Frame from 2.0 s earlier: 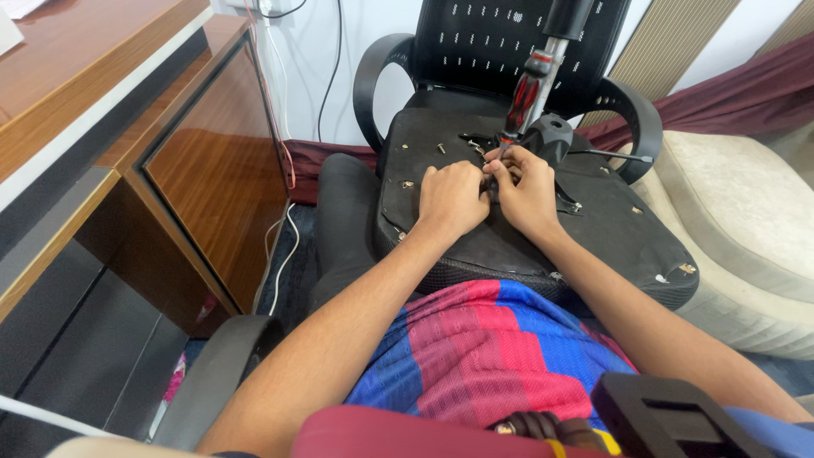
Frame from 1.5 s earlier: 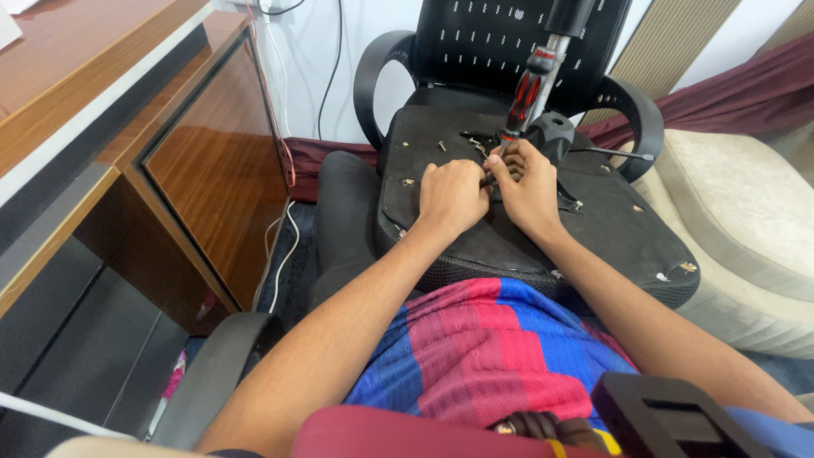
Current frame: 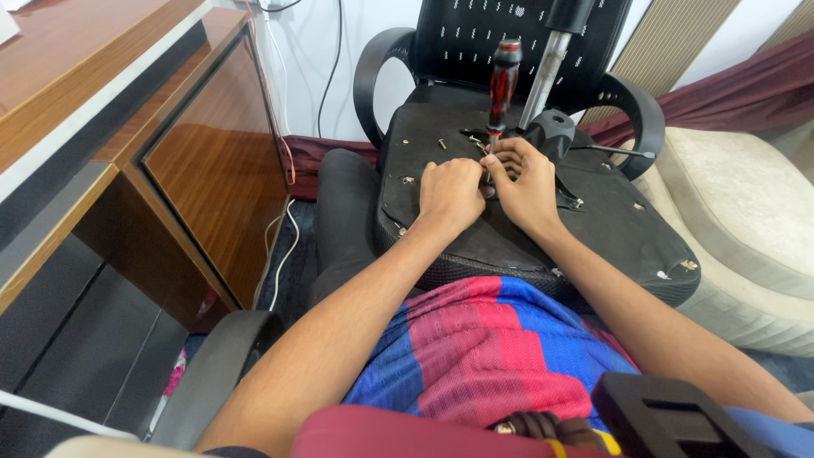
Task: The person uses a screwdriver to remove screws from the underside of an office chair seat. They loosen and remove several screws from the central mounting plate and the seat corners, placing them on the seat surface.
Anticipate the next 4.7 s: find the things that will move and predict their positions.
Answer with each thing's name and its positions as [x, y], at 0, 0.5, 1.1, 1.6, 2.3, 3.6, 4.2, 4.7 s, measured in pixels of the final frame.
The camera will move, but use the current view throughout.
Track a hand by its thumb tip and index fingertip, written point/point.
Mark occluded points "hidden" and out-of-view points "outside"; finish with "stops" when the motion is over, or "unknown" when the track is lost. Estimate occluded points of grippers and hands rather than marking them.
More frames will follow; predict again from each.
red and black screwdriver: [499, 104] [498, 104] [502, 112] [511, 111] [528, 112] [515, 108] [519, 114] [502, 113]

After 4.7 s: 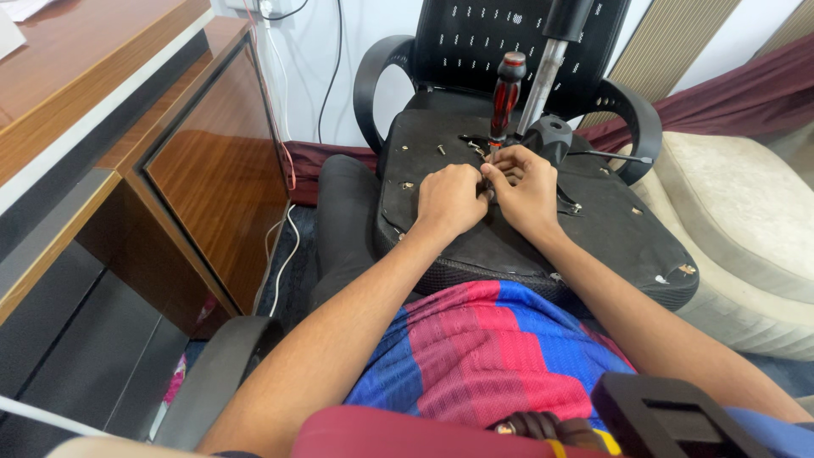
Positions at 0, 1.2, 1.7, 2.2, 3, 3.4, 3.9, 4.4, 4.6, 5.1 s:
red and black screwdriver: [501, 114] [515, 111] [518, 111] [524, 115] [524, 115] [528, 114] [541, 128] [523, 115] stops
right hand: [486, 166]/[492, 164] [485, 160]/[491, 159] [492, 160]/[494, 155] [495, 159]/[496, 158] [493, 162]/[494, 159] [494, 162]/[500, 142] [510, 141]/[513, 136] [496, 154]/[509, 139] [495, 155]/[501, 144] [496, 155]/[499, 134]

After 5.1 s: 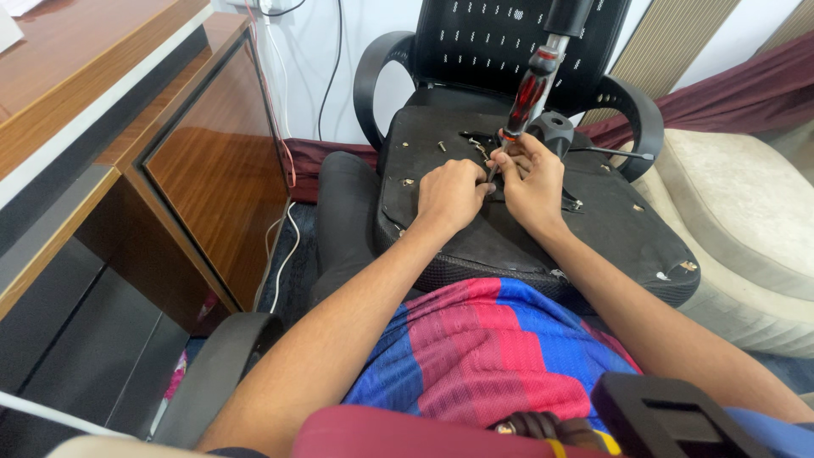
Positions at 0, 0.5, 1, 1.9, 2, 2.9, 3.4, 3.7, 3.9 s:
right hand: [498, 153]/[501, 132] [494, 155]/[497, 153] [498, 157]/[500, 148] [498, 154]/[503, 144] [495, 154]/[499, 148] [495, 156]/[499, 137] [492, 156]/[496, 155] stops

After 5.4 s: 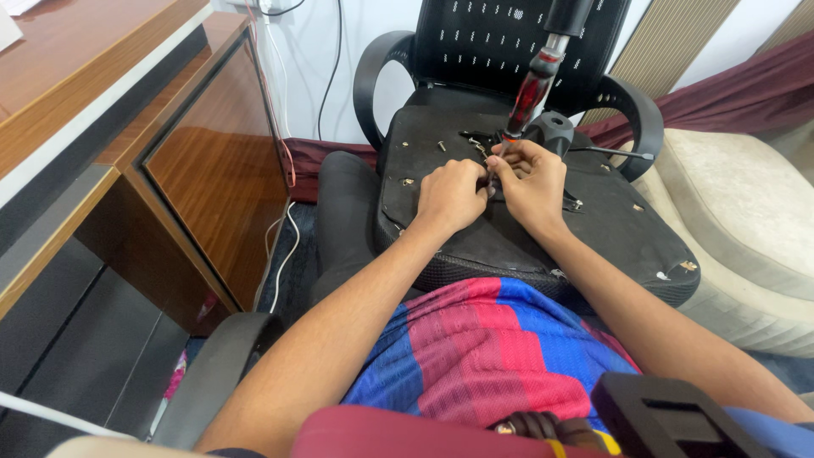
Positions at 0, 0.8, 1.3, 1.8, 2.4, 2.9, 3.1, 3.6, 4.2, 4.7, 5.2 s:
red and black screwdriver: [521, 112] [523, 112] [520, 109] [511, 113] [540, 119] [535, 114] [536, 118] [581, 124] [577, 128] [577, 124] [587, 126]
left hand: [487, 189]/[484, 185] [489, 184]/[483, 188] [487, 195]/[485, 188] [488, 194]/[485, 187] [494, 190]/[484, 184] [483, 172]/[484, 170] [484, 166]/[488, 164] [488, 164]/[486, 160] [493, 177]/[497, 168] [495, 172]/[495, 149] [520, 170]/[523, 162]
right hand: [493, 157]/[496, 151] [491, 156]/[493, 149] [494, 157]/[494, 143] [495, 164]/[500, 136] [509, 152]/[513, 137] [508, 151]/[513, 137] [506, 151]/[521, 131] [547, 133]/[570, 118] [543, 140]/[564, 124] [541, 141]/[562, 125] [554, 146]/[571, 128]

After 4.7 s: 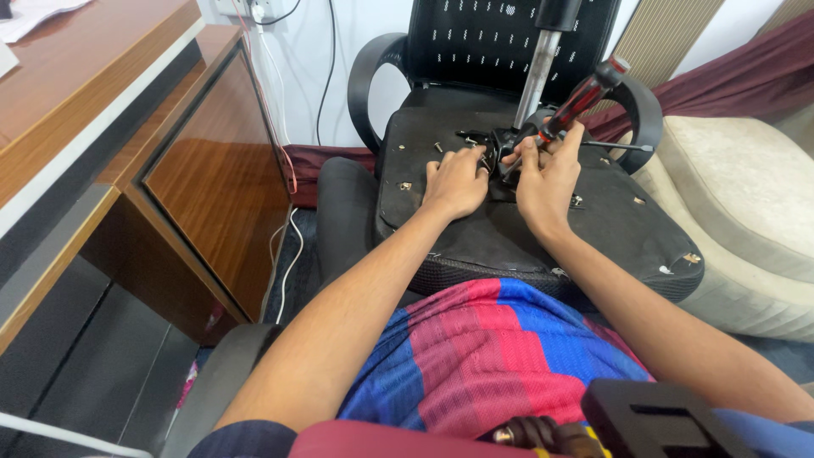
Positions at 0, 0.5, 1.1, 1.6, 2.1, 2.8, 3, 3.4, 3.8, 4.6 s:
red and black screwdriver: [563, 118] [573, 120] [652, 141] [652, 141] [655, 140] [625, 159] [616, 171] [624, 170] [639, 169] [619, 160]
left hand: [485, 169]/[484, 147] [508, 168]/[510, 160] [574, 216]/[577, 200] [574, 197]/[576, 195] [573, 196]/[576, 195] [583, 204]/[585, 199] [582, 210]/[582, 202] [584, 212]/[580, 203] [582, 210]/[579, 203] [582, 205]/[577, 200]
right hand: [528, 137]/[548, 120] [541, 141]/[558, 122] [622, 158]/[646, 139] [621, 158]/[645, 139] [621, 158]/[640, 146] [612, 170]/[613, 183] [597, 183]/[599, 198] [603, 181]/[601, 194] [617, 175]/[611, 188] [588, 195]/[609, 184]

